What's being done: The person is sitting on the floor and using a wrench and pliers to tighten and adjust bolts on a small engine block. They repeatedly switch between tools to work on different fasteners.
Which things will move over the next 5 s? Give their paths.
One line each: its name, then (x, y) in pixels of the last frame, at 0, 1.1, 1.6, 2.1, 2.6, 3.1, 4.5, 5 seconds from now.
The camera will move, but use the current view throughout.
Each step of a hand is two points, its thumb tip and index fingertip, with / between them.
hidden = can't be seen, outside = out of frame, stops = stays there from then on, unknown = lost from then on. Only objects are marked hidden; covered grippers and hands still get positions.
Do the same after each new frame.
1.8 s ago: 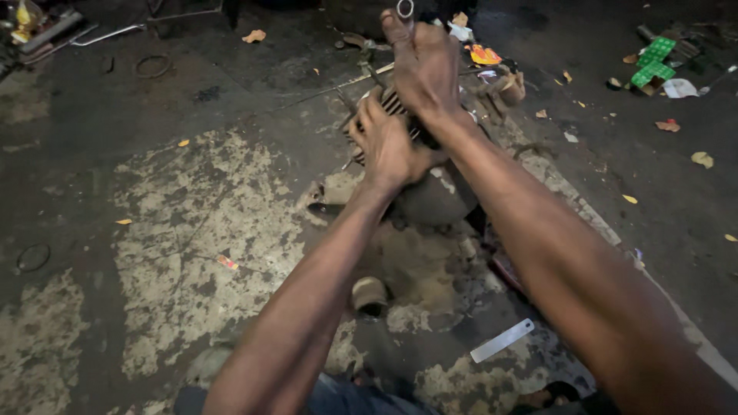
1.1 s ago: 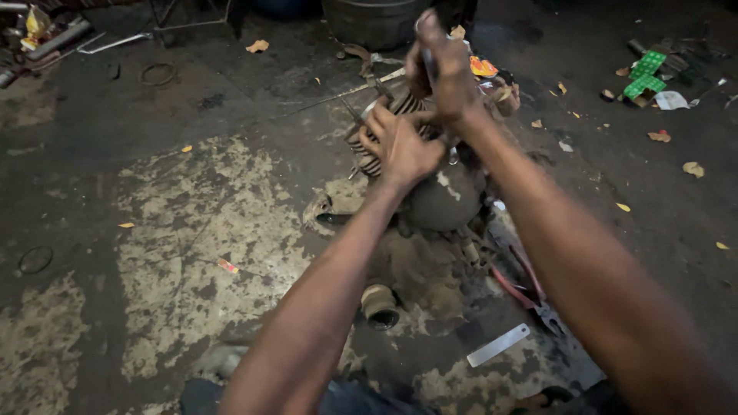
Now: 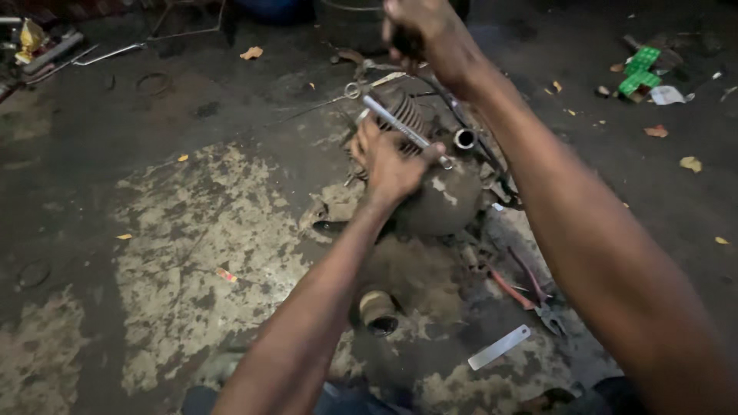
silver ring wrench: (404, 127) (410, 120) (420, 125) (411, 132) (413, 143) (402, 193) (424, 158) (428, 154)
left hand: (445, 151)/(420, 145) (384, 104)/(367, 96) (399, 102)/(398, 91) (372, 60)/(396, 96) (387, 111)/(394, 107) (409, 130)/(388, 91) (378, 186)/(373, 112) (402, 216)/(355, 139)
right hand: (397, 13)/(393, 50) (394, 80)/(394, 87) (394, 95)/(396, 102) (386, 104)/(394, 125) (373, 122)/(375, 130) (355, 205)/(380, 209) (426, 122)/(421, 131) (436, 112)/(427, 128)

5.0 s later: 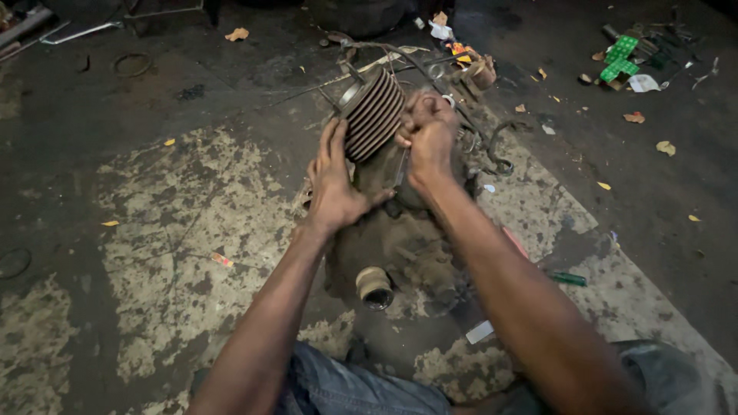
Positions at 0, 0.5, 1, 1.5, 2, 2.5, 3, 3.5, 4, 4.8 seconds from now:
silver ring wrench: (413, 134) (402, 121) (403, 131) (363, 164) (331, 190) (466, 114) (511, 181) (499, 197) (486, 177) (486, 176)
left hand: (390, 196)/(340, 120) (389, 195)/(329, 115) (390, 197)/(333, 117) (384, 196)/(348, 133) (322, 237)/(302, 175) (386, 202)/(387, 179) (386, 201)/(381, 191) (394, 198)/(390, 186) (393, 196)/(384, 193) (396, 195)/(389, 192)
right hand: (420, 91)/(412, 107) (372, 96)/(391, 113) outside (303, 125)/(298, 115) (323, 202)/(312, 187) (466, 168)/(458, 161) (506, 181)/(508, 179) (487, 196)/(492, 193) (477, 182)/(479, 176) (478, 183)/(480, 176)

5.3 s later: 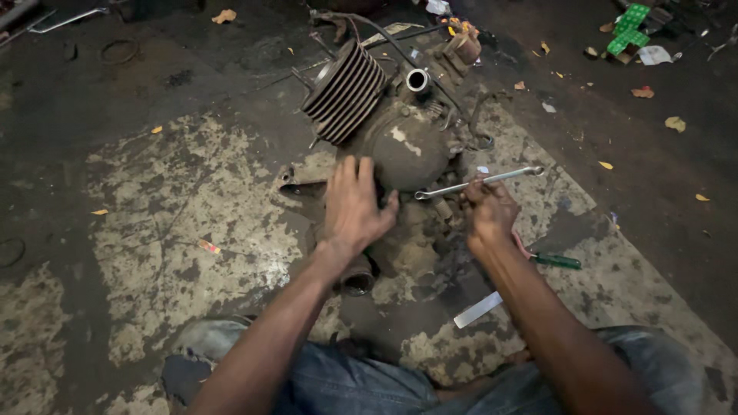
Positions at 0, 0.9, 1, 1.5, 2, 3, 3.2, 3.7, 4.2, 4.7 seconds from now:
silver ring wrench: (480, 182) (374, 164) (370, 166) (379, 173) (375, 172) (376, 173) (372, 173) (374, 170) (376, 174) (377, 176)
red-handled pliers: (521, 248) (521, 248) (521, 248) (521, 248) (511, 251) (557, 167) (503, 214) (517, 197) (426, 220) (426, 206)
left hand: (393, 193)/(368, 162) (368, 156)/(355, 147) (368, 157)/(356, 147) (371, 160)/(360, 152) (388, 175)/(367, 149) (385, 174)/(366, 158) (383, 173)/(365, 153) (384, 172)/(365, 155) (385, 175)/(367, 159) (387, 174)/(367, 153)
right hand: (468, 181)/(474, 174) (383, 176)/(375, 155) (379, 178)/(370, 157) (472, 204)/(484, 202) (509, 269)/(526, 245) (583, 184)/(570, 174) (525, 183)/(495, 195) (512, 205)/(519, 183) (472, 234)/(469, 197) (477, 202)/(483, 189)

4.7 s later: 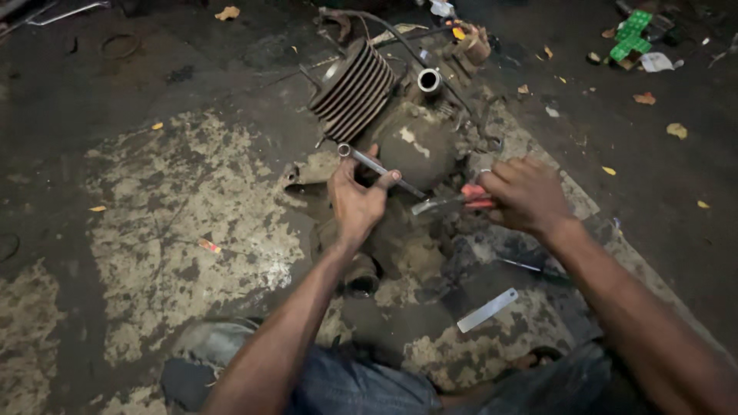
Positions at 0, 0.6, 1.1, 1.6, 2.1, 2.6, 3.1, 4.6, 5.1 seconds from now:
silver ring wrench: (386, 173) (387, 176) (383, 170) (386, 168) (381, 182) (370, 187) (375, 179) (410, 146) (409, 150)
red-handled pliers: (467, 199) (473, 194) (474, 181) (411, 133) (336, 188) (424, 213) (494, 199) (501, 192) (505, 159)
left hand: (396, 171)/(376, 150) (396, 171)/(377, 153) (395, 172)/(373, 148) (395, 171)/(376, 149) (391, 176)/(374, 171) (377, 186)/(363, 180) (378, 176)/(368, 170) (417, 147)/(398, 130) (414, 151)/(398, 133)
right hand: (485, 201)/(493, 188) (476, 187)/(490, 187) (477, 184)/(487, 178) (416, 195)/(441, 118) (371, 210)/(360, 151) (434, 257)/(440, 188) (479, 245)/(490, 178) (473, 244)/(482, 168) (475, 205)/(501, 129)

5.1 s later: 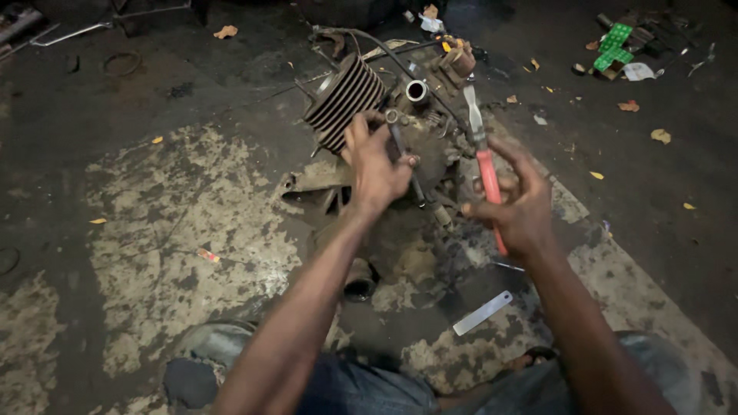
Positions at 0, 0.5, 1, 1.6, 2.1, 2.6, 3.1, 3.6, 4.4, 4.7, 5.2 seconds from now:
silver ring wrench: (406, 159) (395, 161) (387, 171) (380, 177) (379, 173) (377, 177) (371, 198) (363, 212) (386, 173) stops
red-handled pliers: (485, 164) (502, 179) (495, 189) (486, 194) (466, 190) (417, 115) (431, 150) (504, 194) (501, 207) (493, 219) (497, 223)
left hand: (411, 160)/(395, 143) (398, 165)/(380, 151) (393, 168)/(377, 165) (386, 174)/(368, 169) (379, 170)/(363, 164) (379, 172)/(358, 166) (372, 192)/(359, 194) (354, 209)/(348, 207) (369, 178)/(359, 186) (385, 169)/(363, 146) (386, 178)/(368, 178)
right hand: (469, 212)/(493, 139) (482, 223)/(509, 158) (476, 228)/(501, 164) (469, 232)/(491, 170) (455, 238)/(469, 173) (392, 192)/(389, 148) (433, 208)/(430, 126) (498, 244)/(507, 176) (506, 240)/(507, 199) (498, 249)/(503, 213) (498, 247)/(505, 218)

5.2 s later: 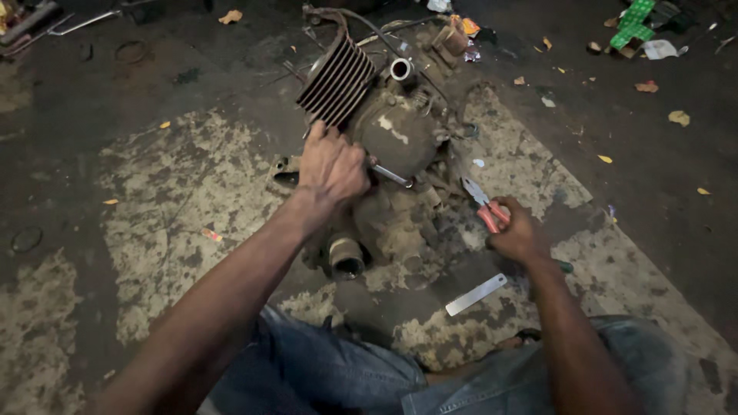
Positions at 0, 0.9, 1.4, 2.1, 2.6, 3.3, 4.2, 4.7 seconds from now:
silver ring wrench: (367, 163) (365, 162) (349, 175) (351, 189) (342, 173) (375, 153) (347, 120) (334, 111)
red-handled pliers: (488, 207) (445, 186) (343, 155) (329, 194) (379, 197) (481, 218) (478, 259) (476, 261)
left hand: (368, 163)/(351, 164) (354, 147)/(339, 140) (343, 173)/(342, 172) (333, 195)/(335, 195) (341, 174)/(341, 171) (375, 146)/(368, 143) (348, 101)/(342, 90) (334, 92)/(325, 81)
right hand: (488, 232)/(496, 203) (433, 230)/(445, 165) (341, 182)/(349, 130) (333, 235)/(337, 176) (384, 242)/(379, 180) (485, 234)/(490, 209) (468, 249)/(474, 224) (466, 249)/(472, 227)

